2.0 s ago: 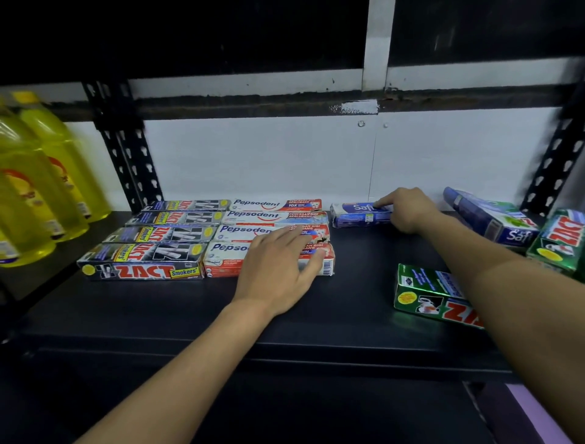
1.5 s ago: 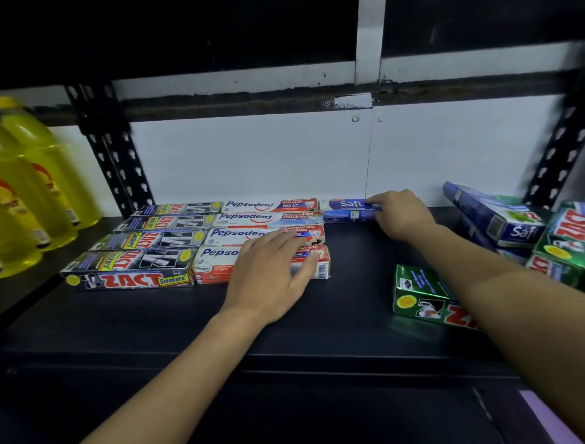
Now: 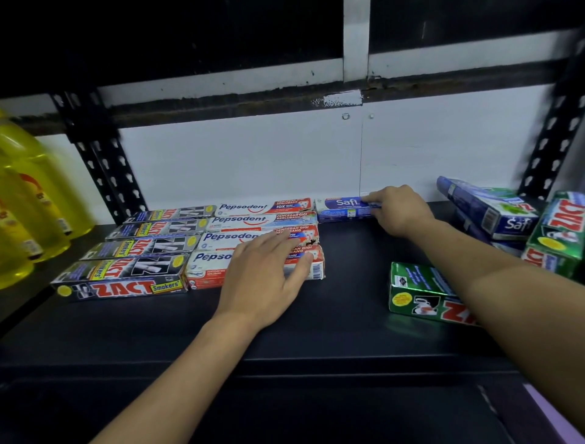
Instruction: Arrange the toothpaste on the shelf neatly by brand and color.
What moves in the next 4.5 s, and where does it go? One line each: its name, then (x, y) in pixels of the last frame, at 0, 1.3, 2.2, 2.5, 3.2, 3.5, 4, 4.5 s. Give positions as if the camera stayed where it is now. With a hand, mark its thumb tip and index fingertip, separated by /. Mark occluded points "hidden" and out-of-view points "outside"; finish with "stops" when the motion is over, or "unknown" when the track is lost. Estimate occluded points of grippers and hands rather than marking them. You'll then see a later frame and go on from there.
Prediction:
blue Safi toothpaste box: (487, 208) (479, 206) (423, 201) (396, 242) (380, 241) (374, 235) (367, 227) (371, 223)
right hand: (376, 208)/(362, 197) (461, 202)/(471, 184) (437, 204)/(421, 179) (416, 243)/(392, 226) (388, 241)/(373, 223) (384, 228)/(369, 217) (379, 221)/(369, 210) (392, 231)/(408, 211)

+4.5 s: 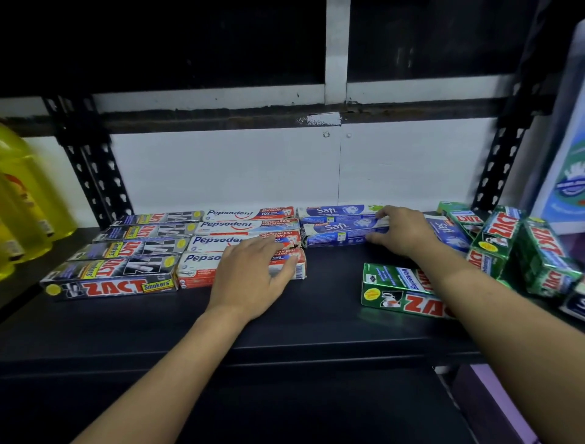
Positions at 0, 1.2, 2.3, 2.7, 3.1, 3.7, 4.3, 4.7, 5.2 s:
blue Safi toothpaste box: (448, 233) (448, 233) (448, 233) (448, 233) (448, 233) (448, 233) (448, 233) (448, 233) (455, 247)
green Zact Whitening toothpaste box: (416, 293) (416, 293) (416, 293) (416, 293) (416, 293) (440, 296) (435, 294) (435, 295) (398, 314)
green Zact Whitening toothpaste box: (496, 235) (496, 235) (496, 235) (496, 235) (552, 241) outside (583, 237) (572, 233) (572, 233)
left hand: (293, 257)/(282, 245) (293, 257)/(282, 245) (292, 257)/(281, 247) (294, 257)/(281, 248) (318, 261)/(311, 245) (420, 285)/(385, 251) (408, 285)/(387, 256) (406, 299)/(389, 271) (362, 329)/(351, 288)
right hand: (365, 237)/(379, 220) (362, 231)/(395, 218) (367, 227)/(390, 202) (428, 234)/(435, 213) (463, 264)/(475, 228) (568, 251)/(584, 210) (554, 250)/outside (508, 246)/(508, 235) (453, 263)/(475, 253)

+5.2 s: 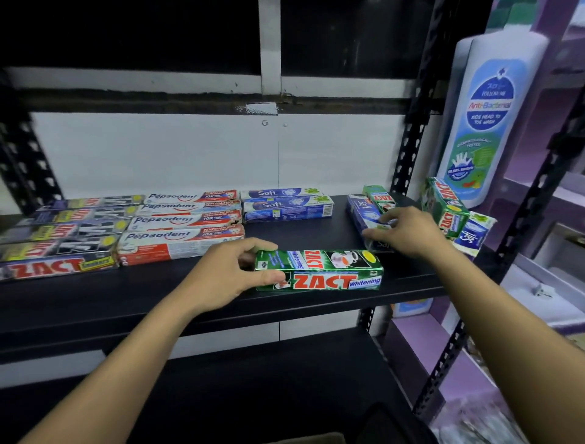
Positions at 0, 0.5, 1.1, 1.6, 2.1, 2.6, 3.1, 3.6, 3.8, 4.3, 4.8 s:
blue Safi toothpaste box: (369, 220) (371, 241) (333, 238) (300, 223) (297, 221) (295, 220) stops
green Zact Whitening toothpaste box: (318, 270) (295, 272) (295, 271) (295, 271) (295, 271) (295, 271) (295, 271) (295, 271) (295, 271) (295, 271) (305, 270)
left hand: (285, 279)/(280, 251) (254, 265)/(251, 241) (210, 225)/(209, 229) (214, 228)/(204, 219) (215, 230)/(205, 217) (217, 230)/(205, 219) (218, 229)/(206, 218) (216, 232)/(212, 221) (215, 233)/(211, 223) (240, 219)/(245, 216) (355, 276)/(351, 249)
right hand: (363, 230)/(381, 223) (390, 257)/(389, 238) (374, 244)/(354, 231) (336, 223)/(320, 215) (333, 225)/(341, 206) (321, 226)/(336, 207) (321, 225)/(337, 205) (323, 226)/(336, 209) (334, 219)/(346, 203) (415, 240)/(419, 219) (442, 265)/(455, 240)

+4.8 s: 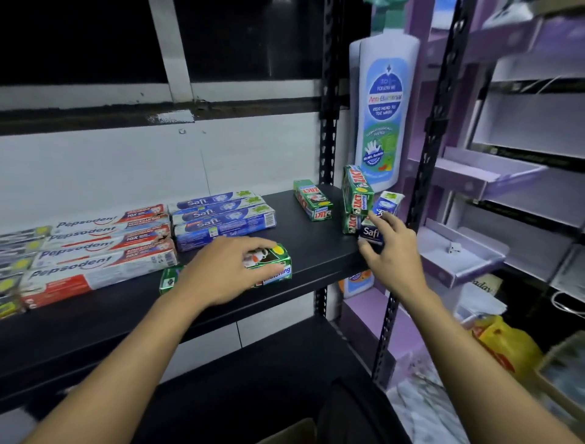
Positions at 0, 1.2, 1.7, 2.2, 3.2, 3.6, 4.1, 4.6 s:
blue Safi toothpaste box: (380, 218) (378, 175) (291, 238) (268, 241) (244, 235) (231, 238) stops
green Zact Whitening toothpaste box: (239, 271) (239, 270) (211, 284) (187, 294) (193, 289) stops
left hand: (284, 266)/(279, 243) (254, 265)/(250, 248) (222, 280)/(220, 259) (196, 295)/(196, 267) (138, 232)/(142, 225) (152, 234)/(155, 230) (165, 249)/(157, 239) (151, 249)/(138, 237)
right hand: (363, 241)/(370, 219) (374, 201)/(397, 179) (284, 261)/(299, 236) (279, 261)/(271, 247) (256, 242)/(275, 223) (256, 244)/(259, 222) (254, 240)/(262, 218) (254, 239)/(267, 213)

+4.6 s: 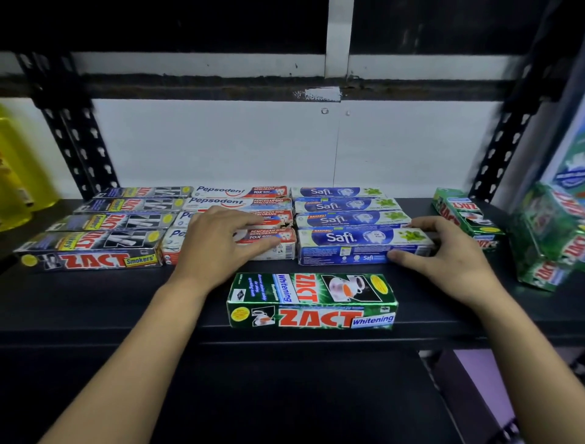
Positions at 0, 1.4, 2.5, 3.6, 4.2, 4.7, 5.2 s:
left hand: (278, 238)/(265, 219) (262, 254)/(257, 230) (262, 228)/(259, 213) (261, 210)/(261, 205) (263, 203)/(261, 201) (262, 201)/(261, 199) (266, 187)/(267, 192)
right hand: (389, 255)/(410, 226) (389, 253)/(407, 226) (387, 254)/(400, 227) (386, 255)/(399, 222) stops

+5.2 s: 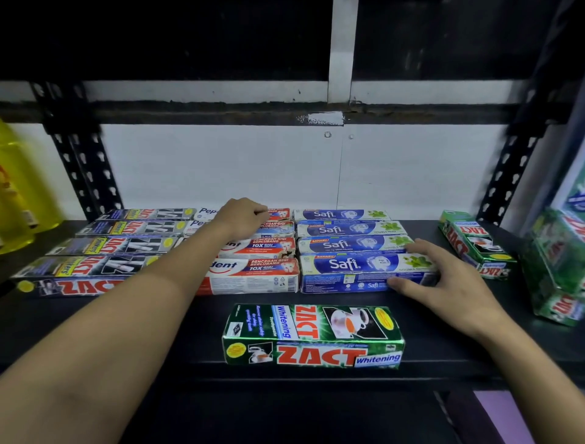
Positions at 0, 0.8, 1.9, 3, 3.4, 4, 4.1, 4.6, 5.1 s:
green Zact Whitening toothpaste box: (314, 335) (314, 335) (314, 335) (314, 335) (314, 335) (320, 334) (326, 337) (425, 335) (477, 328)
green Zact Whitening toothpaste box: (564, 249) (564, 249) (564, 249) (564, 249) (564, 249) (564, 249) (564, 249) outside outside
left hand: (268, 211)/(269, 215) (271, 210)/(270, 219) (306, 215)/(303, 204) (278, 210)/(273, 217) (306, 212)/(300, 202) (303, 330)/(305, 304) (308, 336)/(312, 305) (429, 337)/(415, 304) (491, 321)/(462, 295)
right hand: (391, 283)/(402, 248) (389, 283)/(402, 249) (390, 282)/(402, 246) (390, 281)/(402, 244) (389, 280)/(402, 243) (432, 278)/(438, 254) (492, 273)/(497, 252) outside outside

